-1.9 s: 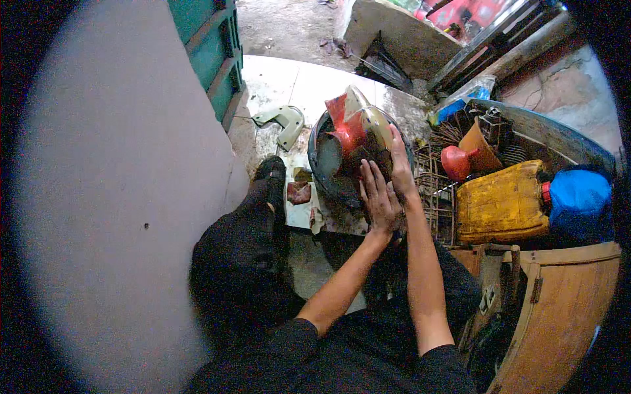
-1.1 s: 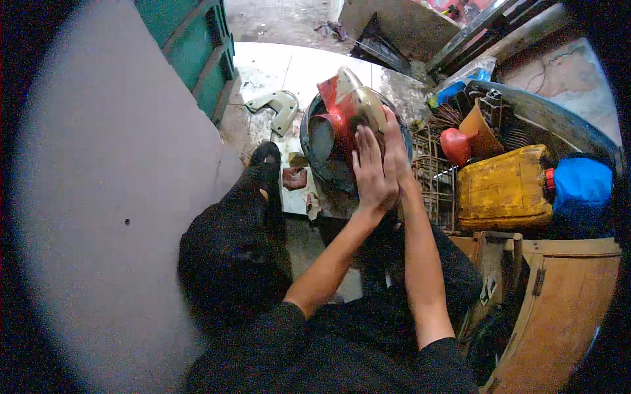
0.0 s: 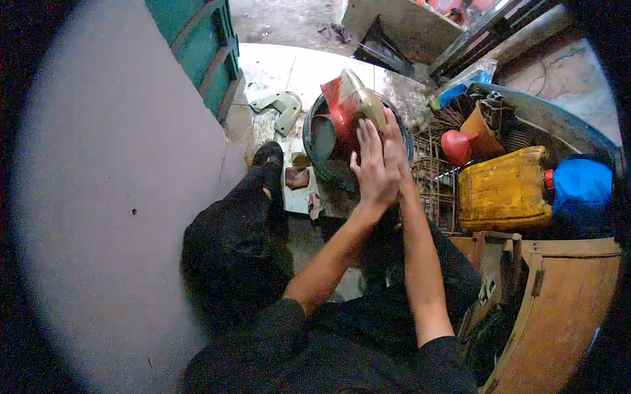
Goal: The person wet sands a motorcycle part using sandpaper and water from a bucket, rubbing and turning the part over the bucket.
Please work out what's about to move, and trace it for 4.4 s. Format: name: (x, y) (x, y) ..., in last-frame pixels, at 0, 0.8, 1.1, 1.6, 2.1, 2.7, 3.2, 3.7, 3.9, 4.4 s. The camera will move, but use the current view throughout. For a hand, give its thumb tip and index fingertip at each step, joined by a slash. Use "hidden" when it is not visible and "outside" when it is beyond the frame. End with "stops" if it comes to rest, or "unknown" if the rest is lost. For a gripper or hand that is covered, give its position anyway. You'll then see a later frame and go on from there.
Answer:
left hand: (392, 145)/(365, 122) (370, 107)/(357, 89) (378, 110)/(358, 94) (361, 102)/(348, 93) (393, 137)/(360, 120) (373, 142)/(350, 124) (381, 154)/(361, 128) (378, 151)/(361, 124) (378, 156)/(363, 127) (378, 149)/(363, 120)

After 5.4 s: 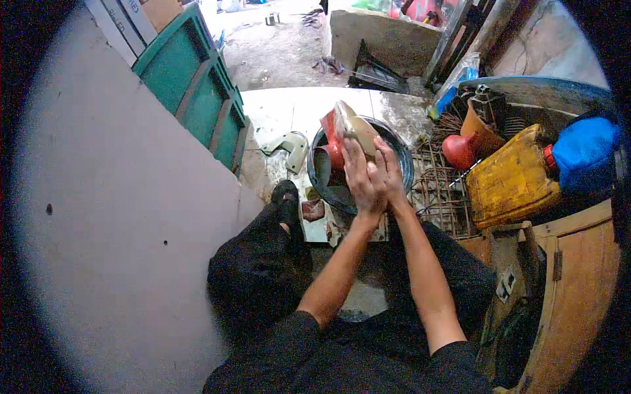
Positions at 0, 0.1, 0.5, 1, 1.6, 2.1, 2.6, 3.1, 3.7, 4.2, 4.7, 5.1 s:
left hand: (371, 165)/(353, 142) (371, 162)/(352, 140) (384, 161)/(368, 137) (388, 157)/(364, 135) (373, 147)/(345, 134) (376, 161)/(350, 148) (374, 169)/(350, 152) (368, 162)/(347, 145) (372, 171)/(351, 153) (374, 164)/(351, 148) (370, 162)/(350, 146) (367, 164)/(350, 147)

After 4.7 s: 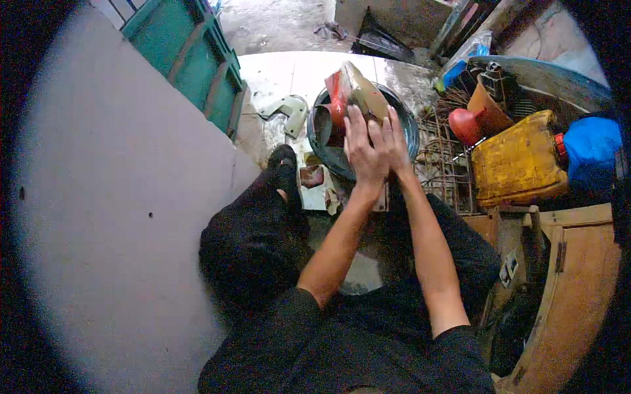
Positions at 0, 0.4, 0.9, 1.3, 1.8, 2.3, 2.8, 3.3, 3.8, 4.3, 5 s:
red and beige motorcycle cover: (362, 106) (362, 106) (357, 105) (359, 112) (364, 111) (372, 123) (378, 129) (364, 116) stops
left hand: (378, 126)/(356, 109) (375, 128)/(356, 109) (356, 118)/(338, 103) (372, 132)/(346, 115) (377, 121)/(349, 99) (361, 80)/(344, 72) (371, 99)/(354, 88) (356, 101)/(347, 92) (353, 94)/(353, 89) (360, 101)/(347, 91) (357, 97)/(351, 86)
right hand: (378, 128)/(385, 110) (381, 126)/(389, 108) (355, 154)/(381, 116) (364, 164)/(374, 132) (364, 165)/(376, 137) (361, 163)/(387, 134) (368, 164)/(397, 129) (358, 134)/(374, 101) (359, 128)/(372, 97) (370, 116)/(373, 97) (372, 116)/(374, 97)

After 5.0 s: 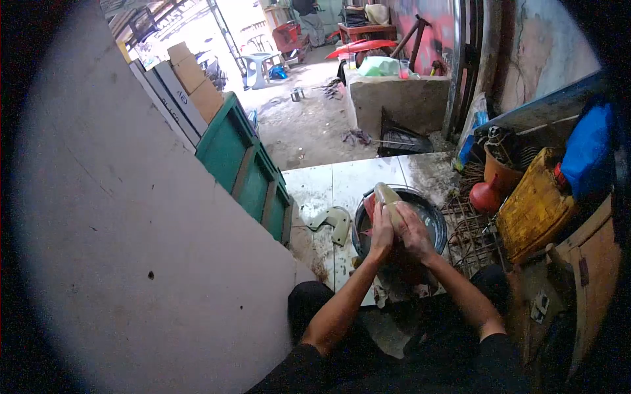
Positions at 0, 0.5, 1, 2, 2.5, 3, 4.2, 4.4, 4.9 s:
red and beige motorcycle cover: (394, 223) (396, 220) (396, 220) (397, 228) (401, 232) (399, 236) (398, 208) (403, 205) (384, 218)
small piece of gray sandpaper: hidden hidden hidden hidden (399, 222) (381, 225) hidden hidden hidden
left hand: (387, 209)/(381, 199) (382, 204)/(390, 202) (384, 209)/(387, 197) (406, 220)/(405, 218) (399, 214)/(400, 213) (375, 218)/(371, 209) (365, 211)/(374, 218) (367, 209)/(380, 210) (343, 211)/(358, 205)
right hand: (401, 223)/(399, 206) (402, 221)/(400, 205) (400, 222)/(399, 207) (408, 219)/(406, 208) (410, 216)/(405, 211) (406, 211)/(410, 223) (423, 209)/(430, 211) (429, 208)/(435, 210) (410, 225)/(418, 221)

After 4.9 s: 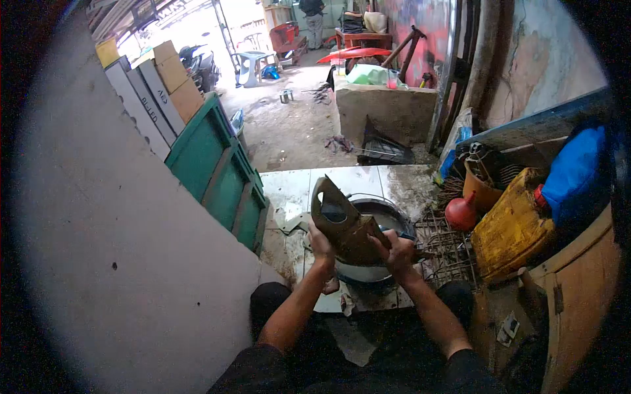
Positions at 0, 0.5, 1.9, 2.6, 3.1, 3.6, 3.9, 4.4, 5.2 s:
red and beige motorcycle cover: (349, 229) (347, 231) (364, 239) (383, 243) (380, 244) stops
left hand: (309, 218)/(325, 213) (317, 226)/(312, 222) (348, 225)/(357, 226) (362, 235)/(368, 231) (363, 240)/(364, 236) (371, 239)/(370, 227) (368, 239)/(368, 225) (369, 238)/(366, 223) (362, 238)/(362, 224)
right hand: (373, 238)/(382, 235) (367, 253)/(372, 248) (376, 227)/(373, 236) (409, 217)/(405, 235) (407, 218)/(404, 237) (408, 221)/(400, 237) (405, 221)/(396, 236) (402, 222)/(390, 236) (414, 221)/(401, 233)

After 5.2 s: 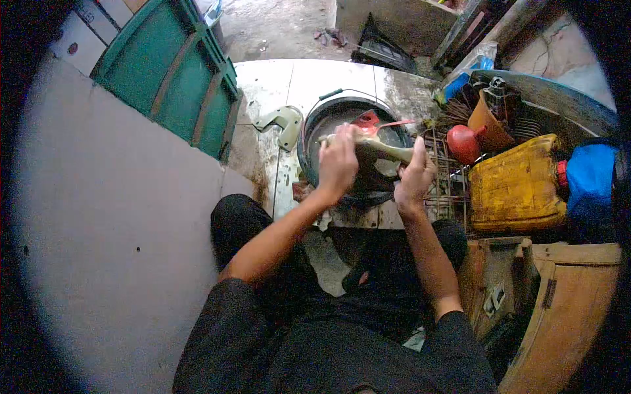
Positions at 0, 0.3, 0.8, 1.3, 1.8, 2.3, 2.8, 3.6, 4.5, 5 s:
red and beige motorcycle cover: (373, 155) (373, 153) (378, 148) stops
small piece of gray sandpaper: hidden hidden (329, 144) (335, 159) hidden hidden hidden hidden hidden hidden
left hand: (355, 146)/(356, 127) (348, 134)/(350, 129) (322, 148)/(328, 143) (328, 154)/(332, 157) (354, 118)/(358, 114) (391, 153)/(395, 128) (372, 139)/(372, 115) (379, 145)/(384, 124) (366, 140)/(364, 118) (375, 155)/(377, 130)
right hand: (427, 140)/(406, 150) (421, 137)/(405, 143) (431, 132)/(414, 142) (432, 130)/(417, 142) (423, 130)/(403, 133) (426, 134)/(398, 141) (422, 131)/(403, 140) (423, 130)/(386, 130) (405, 125)/(382, 135) (406, 135)/(383, 141)

